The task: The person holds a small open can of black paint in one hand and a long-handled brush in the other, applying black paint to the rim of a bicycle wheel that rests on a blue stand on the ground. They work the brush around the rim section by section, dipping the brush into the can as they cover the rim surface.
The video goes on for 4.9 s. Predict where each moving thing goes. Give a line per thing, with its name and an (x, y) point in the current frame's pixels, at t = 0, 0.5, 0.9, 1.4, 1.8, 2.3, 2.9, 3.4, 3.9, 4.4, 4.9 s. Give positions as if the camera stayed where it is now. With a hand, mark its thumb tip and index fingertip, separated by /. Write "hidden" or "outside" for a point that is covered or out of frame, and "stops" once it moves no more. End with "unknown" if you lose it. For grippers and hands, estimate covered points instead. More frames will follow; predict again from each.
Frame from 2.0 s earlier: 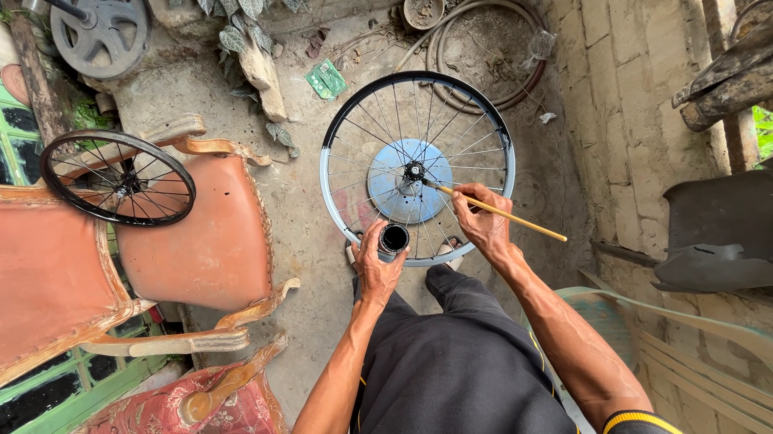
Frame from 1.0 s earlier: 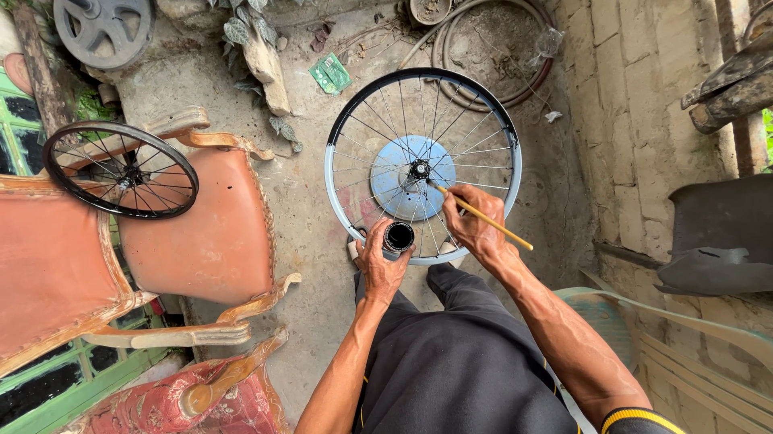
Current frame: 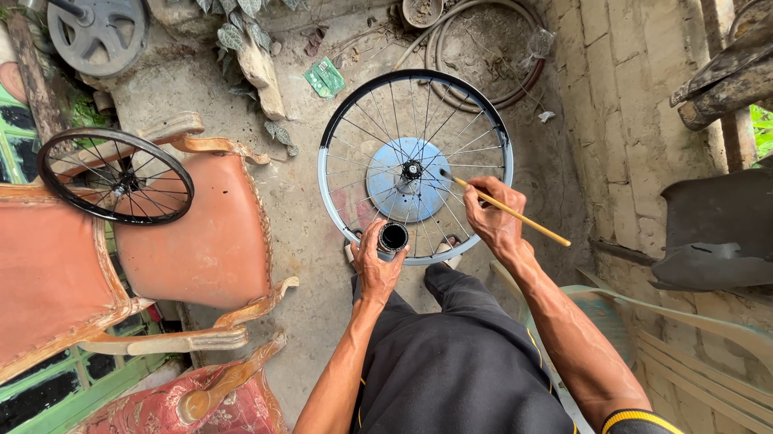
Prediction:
small open can of black paint: (393, 239) (391, 238) (391, 238) (391, 238) (393, 238) (390, 236) (400, 228) (429, 220) (433, 219) (419, 217) (438, 218)
long wooden-handled paintbrush: (505, 209) (527, 195) (539, 197) (557, 189) (527, 180) (541, 178) (575, 198) (514, 232) (555, 220) (612, 221) (576, 133)
left hand: (408, 249)/(385, 222) (408, 248)/(385, 221) (407, 248)/(384, 221) (408, 247)/(385, 221) (408, 248)/(385, 220) (408, 248)/(384, 221) (417, 239)/(389, 212) (438, 232)/(417, 203) (446, 233)/(422, 203) (435, 229)/(407, 198) (454, 230)/(421, 205)
right hand: (471, 185)/(469, 180) (496, 168)/(494, 164) (509, 170)/(506, 166) (527, 161)/(528, 156) (499, 159)/(500, 151) (515, 154)/(516, 147) (489, 198)/(485, 192) (454, 227)/(450, 219) (481, 219)/(478, 213) (549, 203)/(545, 195) (532, 131)/(526, 124)

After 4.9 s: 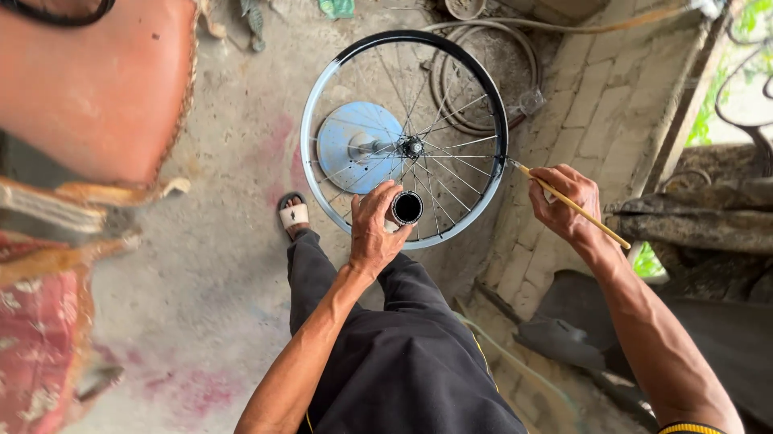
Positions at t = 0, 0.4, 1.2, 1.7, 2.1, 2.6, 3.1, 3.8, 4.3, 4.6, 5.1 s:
small open can of black paint: (406, 209) (402, 210) (398, 210) (398, 208) (396, 209) (396, 211) (396, 213) (419, 216) (427, 210) (430, 206) (429, 199)
long wooden-handled paintbrush: (568, 203) (542, 184) (543, 189) (559, 187) (559, 195) (559, 190) (587, 226) (516, 248) (534, 252) (554, 245) (572, 245)
left hand: (412, 227)/(399, 188) (410, 227)/(392, 192) (405, 226)/(387, 192) (406, 224)/(387, 191) (404, 225)/(386, 191) (404, 226)/(385, 192) (404, 227)/(386, 194) (428, 230)/(417, 196) (433, 225)/(424, 191) (439, 223)/(429, 187) (441, 216)/(425, 182)
right hand: (534, 179)/(534, 171) (518, 168)/(512, 161) (519, 171)/(514, 166) (522, 172)/(518, 169) (523, 182)/(521, 177) (528, 179)/(526, 174) (524, 205)/(522, 194) (461, 231)/(459, 221) (477, 229)/(475, 220) (499, 227)/(494, 222) (534, 219)/(529, 214)

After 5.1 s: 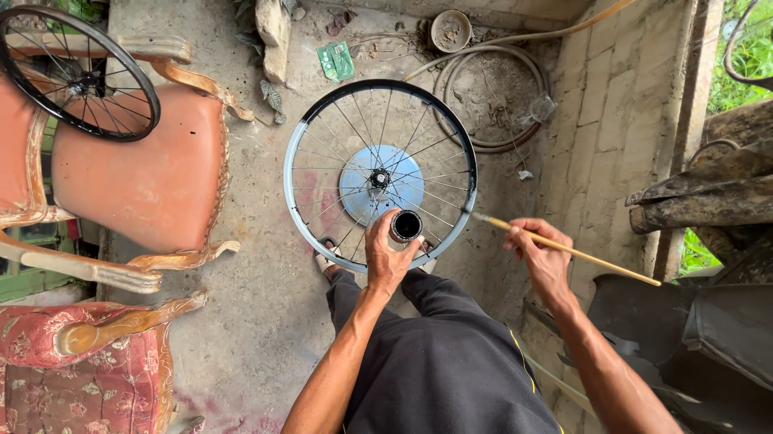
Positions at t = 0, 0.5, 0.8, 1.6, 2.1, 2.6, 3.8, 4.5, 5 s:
small open can of black paint: (406, 225) (402, 231) (400, 234) (397, 236) (339, 239) (398, 256) (403, 267) stops
long wooden-handled paintbrush: (563, 248) (536, 249) (538, 238) (536, 266) (538, 263) (538, 269) (535, 261) (520, 244) (510, 234)
left hand: (421, 239)/(399, 210) (417, 242)/(394, 215) (416, 246)/(393, 218) (413, 248)/(391, 219) (362, 244)/(334, 221) (414, 268)/(395, 238) (416, 278)/(397, 248) stops
right hand: (515, 227)/(512, 223) (500, 229)/(497, 222) (506, 218)/(505, 210) (502, 245)/(499, 236) (501, 237)/(503, 228) (501, 242)/(503, 233) (498, 244)/(497, 235) (494, 220)/(491, 214) (488, 219)/(488, 216)

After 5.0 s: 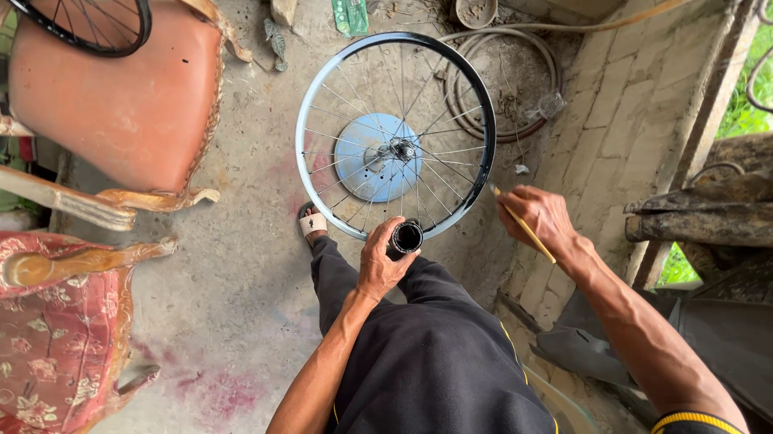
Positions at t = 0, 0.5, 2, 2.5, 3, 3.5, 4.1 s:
small open can of black paint: (406, 239) (388, 225) (424, 218) (408, 212) (401, 220) (398, 222) (397, 227)
long wooden-handled paintbrush: (521, 222) (516, 217) (520, 270) (557, 250) (515, 232) (513, 234) (502, 249)
left hand: (418, 250)/(401, 218) (401, 237)/(383, 206) (426, 232)/(421, 196) (419, 226)/(402, 193) (408, 234)/(393, 201) (408, 234)/(391, 203) (407, 237)/(389, 207)
right hand: (501, 204)/(502, 200) (487, 195)/(487, 186) (468, 237)/(469, 231) (514, 220)/(512, 215) (493, 208)/(494, 200) (492, 211)/(491, 205) (482, 226)/(481, 220)

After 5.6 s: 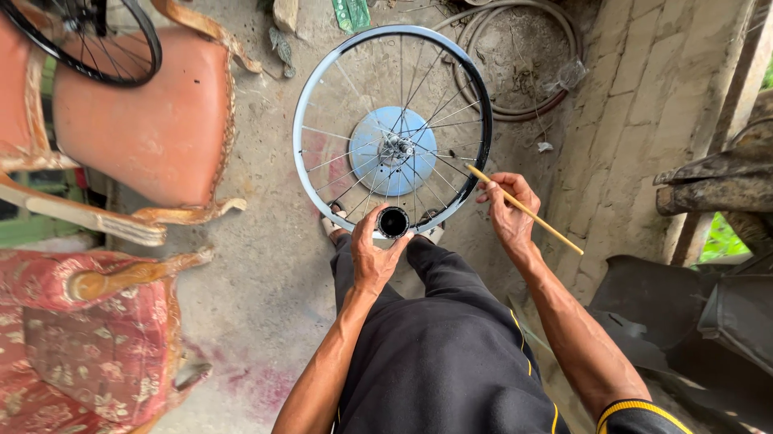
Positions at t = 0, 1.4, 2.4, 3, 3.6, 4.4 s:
long wooden-handled paintbrush: (517, 204) (450, 201) (451, 200) (466, 213) (463, 172) (473, 170)
right hand: (493, 183)/(490, 182) (437, 183)/(435, 177) (438, 180)/(436, 174) (451, 194)/(449, 188) (444, 157)/(442, 151) (459, 154)/(458, 148)

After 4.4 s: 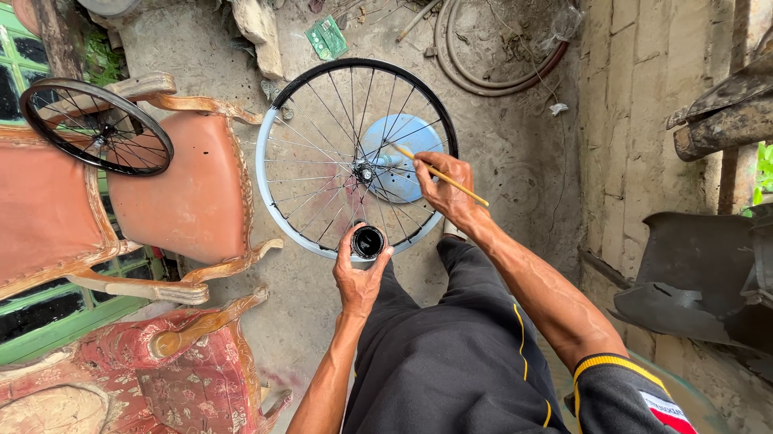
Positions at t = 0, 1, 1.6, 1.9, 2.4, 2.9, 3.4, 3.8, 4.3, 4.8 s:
long wooden-handled paintbrush: (437, 174) (429, 185) (437, 180) (440, 182) (485, 207) (438, 209) (431, 205) (427, 203) (422, 209) (418, 206)
right hand: (417, 163)/(417, 156) (413, 172)/(412, 166) (416, 166)/(416, 159) (422, 166)/(420, 159) (457, 186)/(456, 183) (415, 195)/(415, 188) (408, 193)/(408, 187) (405, 191)/(406, 187) (405, 198)/(404, 193) (400, 193)/(400, 186)

